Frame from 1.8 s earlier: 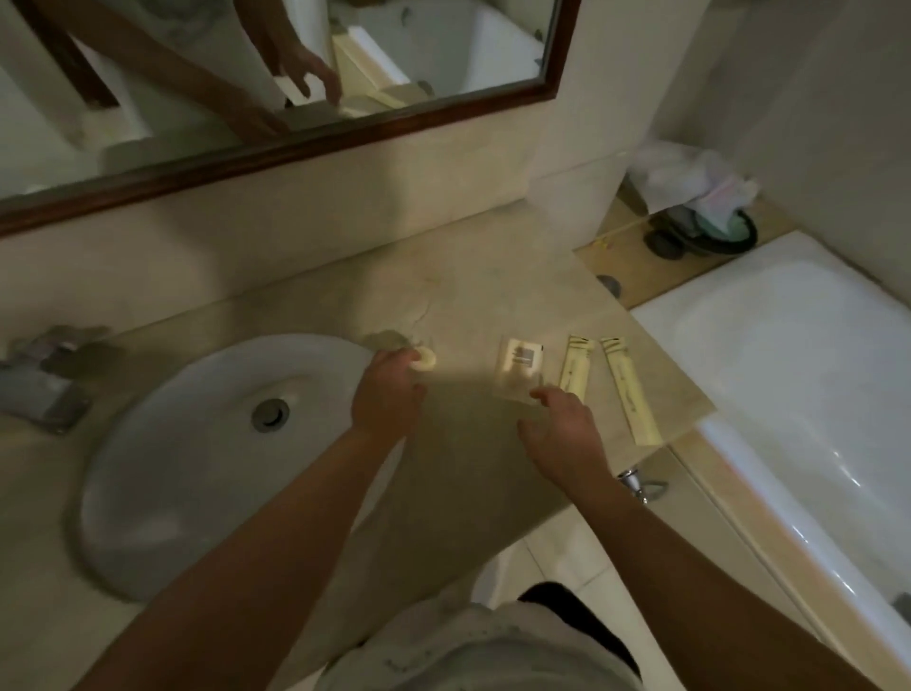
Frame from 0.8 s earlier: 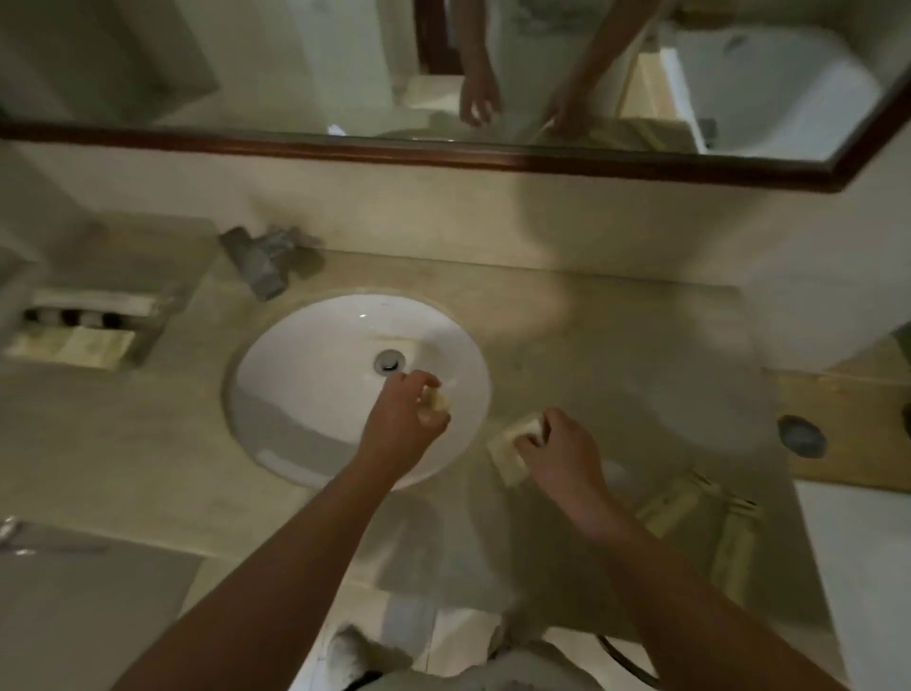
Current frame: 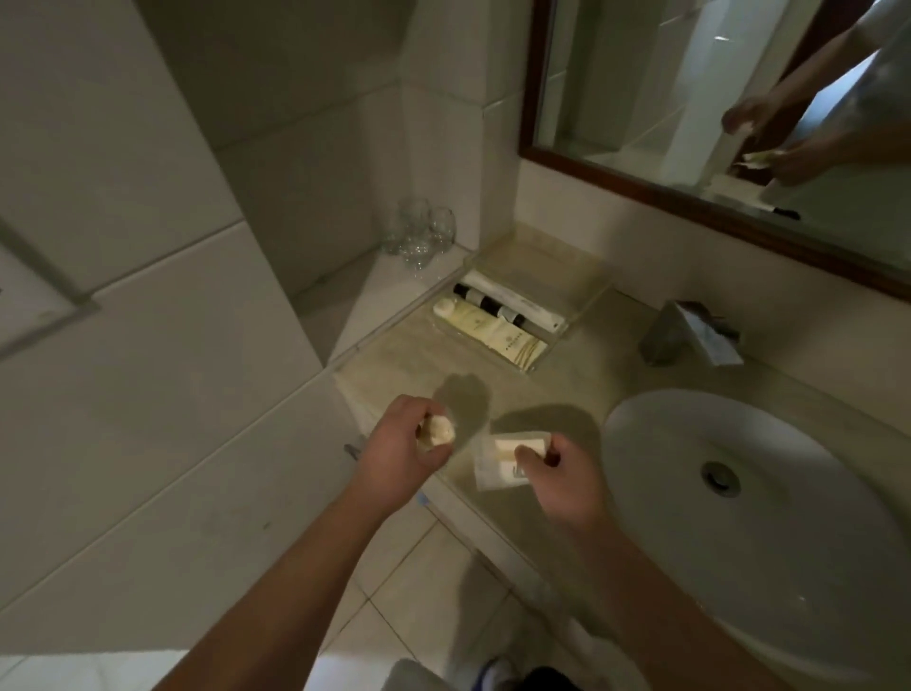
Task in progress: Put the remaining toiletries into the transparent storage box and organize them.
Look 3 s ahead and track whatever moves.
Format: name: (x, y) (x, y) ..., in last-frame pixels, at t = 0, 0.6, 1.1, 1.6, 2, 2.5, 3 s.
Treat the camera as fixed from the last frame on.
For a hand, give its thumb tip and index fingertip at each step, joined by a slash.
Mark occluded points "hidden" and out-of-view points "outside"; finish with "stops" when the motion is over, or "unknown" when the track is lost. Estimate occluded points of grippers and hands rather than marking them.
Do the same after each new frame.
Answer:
small round soap: (437, 430) (450, 313) (457, 305) stops
small square toiletry sachet: (511, 459) (517, 350) (524, 311) (518, 312) (517, 308) (521, 308) (526, 315)
left hand: (448, 449)/(447, 420) (452, 329)/(452, 311) (457, 319)/(466, 304) (462, 319)/(470, 303) (502, 321)/(515, 311) (510, 337)/(522, 313) (512, 330)/(522, 305)
right hand: (520, 453)/(523, 457) (533, 352)/(535, 352) (540, 323)/(538, 325) (538, 317)/(564, 314) (532, 318)/(542, 321) (536, 324)/(542, 326) (547, 336)/(548, 339)

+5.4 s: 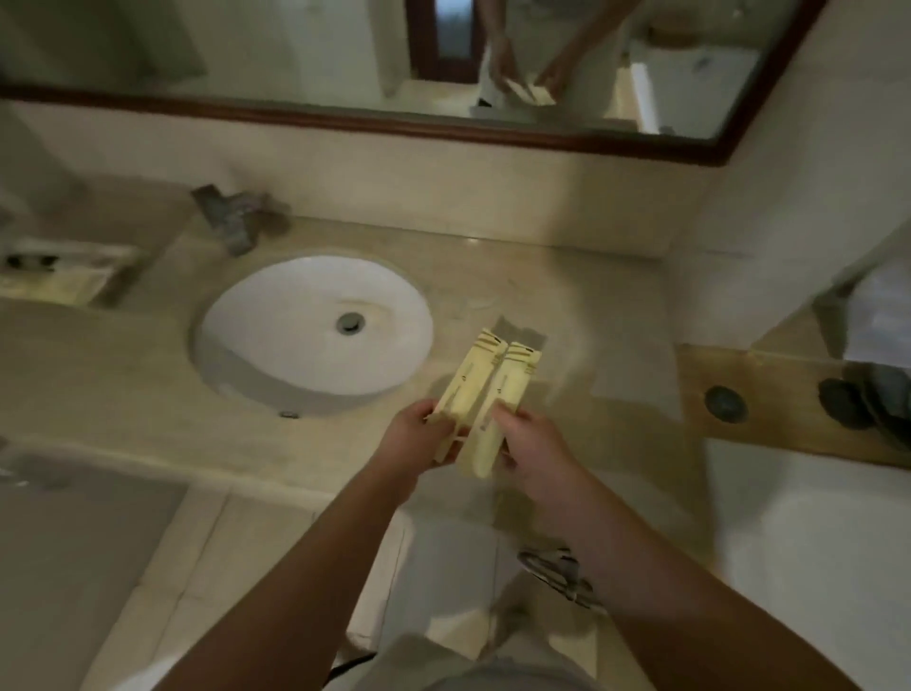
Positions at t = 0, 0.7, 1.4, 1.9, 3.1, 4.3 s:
long yellow toiletry packet: (465, 389) outside outside outside outside outside
long yellow toiletry packet: (501, 406) outside outside outside outside outside
left hand: (450, 420)/(460, 414) outside outside outside (20, 231)/(15, 233) (6, 251)/outside
right hand: (491, 404)/(484, 410) (55, 429)/(44, 433) (70, 281)/(62, 284) (73, 262)/(65, 262) (51, 268)/(31, 265) (8, 264)/outside

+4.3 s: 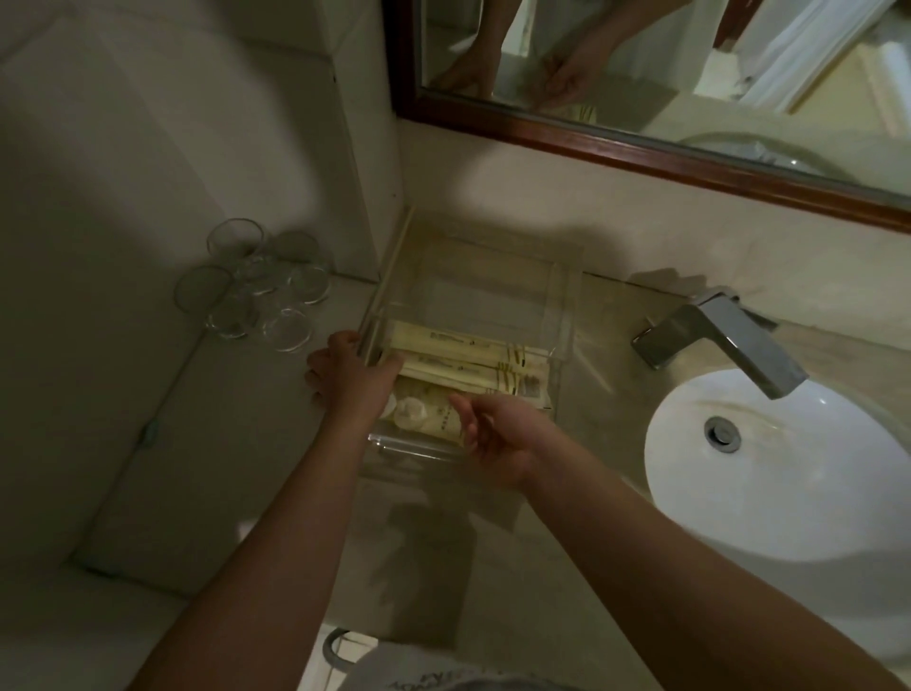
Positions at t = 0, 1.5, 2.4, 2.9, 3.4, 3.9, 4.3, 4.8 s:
transparent storage box drawer: (460, 393) (458, 393) (464, 365) (466, 355) (468, 338) (471, 319) (475, 309) (477, 299)
left hand: (400, 355)/(355, 340) (378, 366)/(361, 361) (381, 371)/(387, 369) (385, 360)/(392, 359) (390, 344)/(398, 342) (406, 338)/(398, 320) (412, 349)/(375, 306) (417, 335)/(380, 307)
right hand: (459, 404)/(444, 402) (522, 393)/(533, 376) (543, 406)/(535, 405) (543, 384)/(554, 400) (533, 366)/(547, 387) (527, 360)/(566, 367) (520, 354)/(557, 353) (519, 357)/(560, 349)

